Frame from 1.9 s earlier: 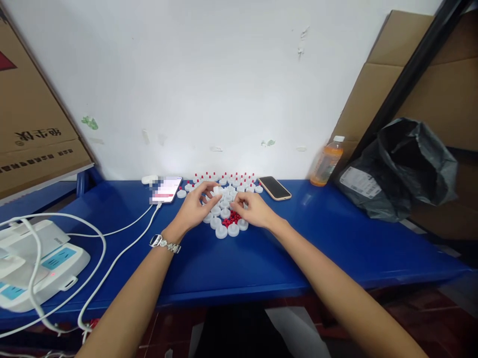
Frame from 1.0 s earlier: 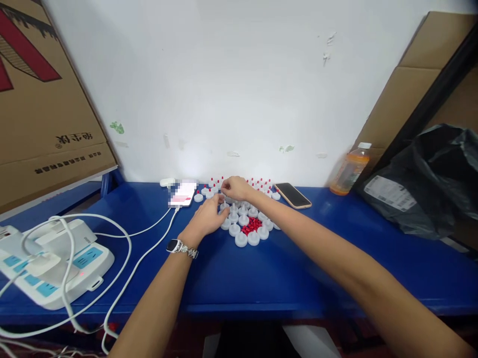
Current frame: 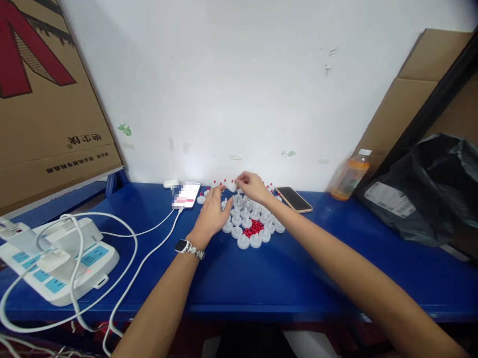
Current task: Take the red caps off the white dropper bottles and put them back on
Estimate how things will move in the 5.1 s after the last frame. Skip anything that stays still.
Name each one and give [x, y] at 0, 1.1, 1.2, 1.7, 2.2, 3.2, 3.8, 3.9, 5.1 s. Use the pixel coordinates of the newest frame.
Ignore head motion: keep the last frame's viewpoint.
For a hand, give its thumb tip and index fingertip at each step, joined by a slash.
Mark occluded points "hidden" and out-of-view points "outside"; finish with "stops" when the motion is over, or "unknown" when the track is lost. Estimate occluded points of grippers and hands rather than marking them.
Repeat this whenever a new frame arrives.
white dropper nozzle: [232, 187] [241, 196] [229, 192] [244, 206] [228, 192] hidden hidden hidden hidden
left hand: [231, 199]/[229, 188] [241, 190]/[245, 203] [230, 185]/[238, 202] [248, 211]/[245, 201] [231, 210]/[227, 201] [235, 202]/[228, 186] [242, 195]/[242, 192] [234, 191]/[234, 190] [232, 208]/[229, 203]
right hand: [236, 182]/[236, 184] [266, 187]/[271, 205] [268, 190]/[275, 207] [252, 204]/[250, 203] [231, 188]/[229, 190] [236, 184]/[239, 189] [265, 185]/[269, 203] [266, 191]/[271, 206] [232, 190]/[232, 193]

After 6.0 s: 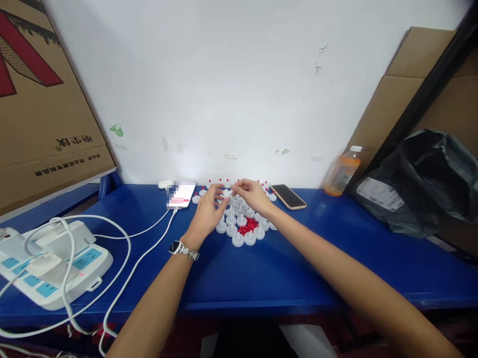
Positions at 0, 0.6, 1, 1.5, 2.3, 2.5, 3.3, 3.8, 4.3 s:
white dropper nozzle: [227, 193] [245, 199] [233, 194] [253, 205] [258, 196] hidden hidden hidden hidden
white dropper nozzle: hidden hidden hidden hidden hidden hidden [256, 200] [244, 199] [256, 191]
left hand: [229, 198]/[225, 188] [249, 206]/[247, 197] [239, 200]/[237, 190] [259, 211]/[254, 201] [253, 202]/[254, 202] [254, 203]/[255, 202] [260, 205]/[258, 196] [249, 205]/[246, 196] [248, 205]/[245, 199]
right hand: [232, 186]/[233, 189] [249, 192]/[254, 208] [259, 190]/[266, 206] [260, 198]/[258, 200] [262, 191]/[262, 191] [255, 190]/[256, 191] [262, 189]/[267, 206] [254, 207]/[255, 210] [258, 187]/[257, 188]

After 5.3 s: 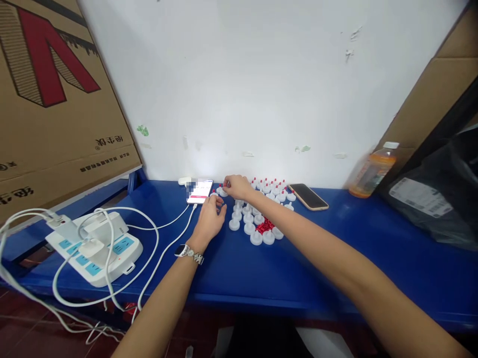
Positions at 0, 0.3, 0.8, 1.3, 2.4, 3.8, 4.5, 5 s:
white dropper nozzle: [223, 192] [245, 185] [271, 195] [246, 191] [232, 208] hidden hidden hidden
white dropper nozzle: [220, 189] [220, 189] [220, 189] [220, 189] [220, 189] [260, 199] [241, 196] [231, 199]
left hand: [225, 205]/[224, 202] [247, 197]/[241, 183] [269, 197]/[267, 191] [243, 183]/[243, 191] [233, 217]/[231, 208] [266, 204]/[263, 195] [247, 200]/[243, 192] [225, 203]/[227, 199]
right hand: [225, 188]/[225, 188] [248, 179]/[252, 188] [272, 186]/[277, 203] [276, 195]/[286, 209] [229, 202]/[230, 202] [268, 189]/[272, 206] [260, 200]/[259, 198] [235, 196]/[233, 197]

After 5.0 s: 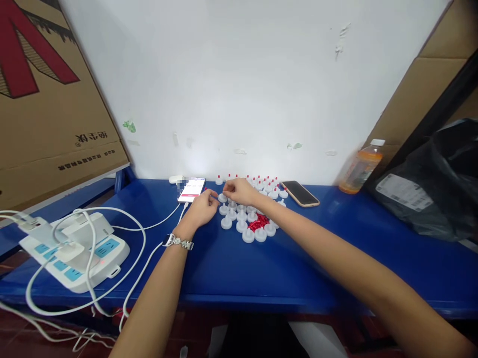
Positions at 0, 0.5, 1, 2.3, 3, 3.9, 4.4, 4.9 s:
white dropper nozzle: [206, 194] [206, 194] [215, 185] [234, 183] [244, 197] [244, 191] [224, 195] hidden
left hand: [216, 202]/[219, 197] [208, 205]/[210, 206] [216, 195]/[210, 187] [241, 188]/[238, 179] [248, 202]/[246, 193] [219, 189]/[222, 188] [219, 201]/[221, 190] [216, 194]/[221, 190]
right hand: [226, 193]/[225, 195] [211, 189]/[212, 185] [218, 182]/[220, 185] [270, 188]/[281, 203] [251, 207]/[249, 210] [250, 187]/[249, 190] [222, 191]/[223, 193] [218, 178]/[218, 176]

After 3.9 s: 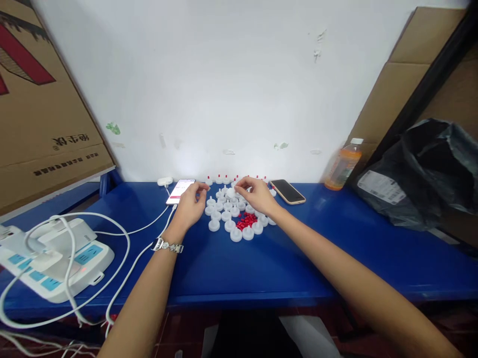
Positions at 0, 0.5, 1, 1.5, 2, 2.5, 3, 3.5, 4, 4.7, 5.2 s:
white dropper nozzle: [232, 192] [213, 196] hidden hidden hidden hidden hidden hidden hidden hidden hidden
white dropper nozzle: [209, 182] [209, 182] [208, 182] [227, 190] [240, 196] [226, 192] [234, 181] [228, 187] hidden hidden hidden
left hand: [207, 191]/[210, 189] [208, 202]/[210, 191] [205, 195]/[210, 191] [230, 196]/[226, 184] [244, 203]/[242, 192] [229, 197]/[226, 189] [230, 200]/[229, 195] [229, 202]/[229, 203] [228, 201]/[228, 202] [227, 193]/[226, 195] [228, 194]/[228, 195]
right hand: [236, 187]/[236, 190] [211, 192]/[212, 194] [208, 179]/[207, 178] [232, 183]/[234, 187] [244, 186]/[249, 204] [245, 206]/[248, 211] [236, 177]/[234, 178] [228, 182]/[227, 186] [229, 179]/[227, 182] [229, 181]/[228, 183] [235, 177]/[235, 178]

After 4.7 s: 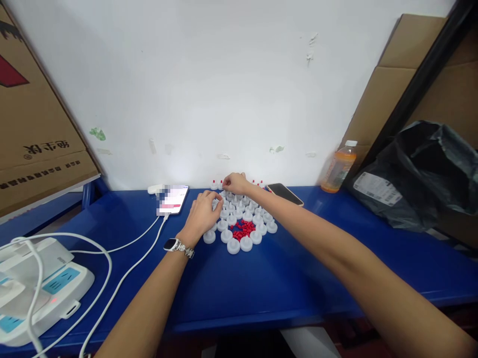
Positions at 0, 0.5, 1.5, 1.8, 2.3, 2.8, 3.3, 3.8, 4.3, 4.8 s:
white dropper nozzle: hidden [230, 188] [240, 198] [236, 199] [230, 205] [241, 188] [233, 193] hidden hidden hidden
left hand: [223, 201]/[222, 203] [224, 202]/[224, 203] [243, 201]/[241, 195] [239, 195]/[237, 208] [234, 211]/[232, 200] [231, 209]/[229, 204] [236, 214]/[235, 215] [234, 210]/[233, 211] [240, 203]/[239, 197] [244, 205]/[243, 196]
right hand: [224, 187]/[224, 189] [231, 183]/[231, 184] [248, 189]/[252, 206] [245, 191]/[250, 208] [242, 214]/[248, 218] [240, 181]/[239, 182] [232, 186]/[232, 187] [235, 177]/[234, 179] [245, 197]/[247, 203] [247, 194]/[249, 210]

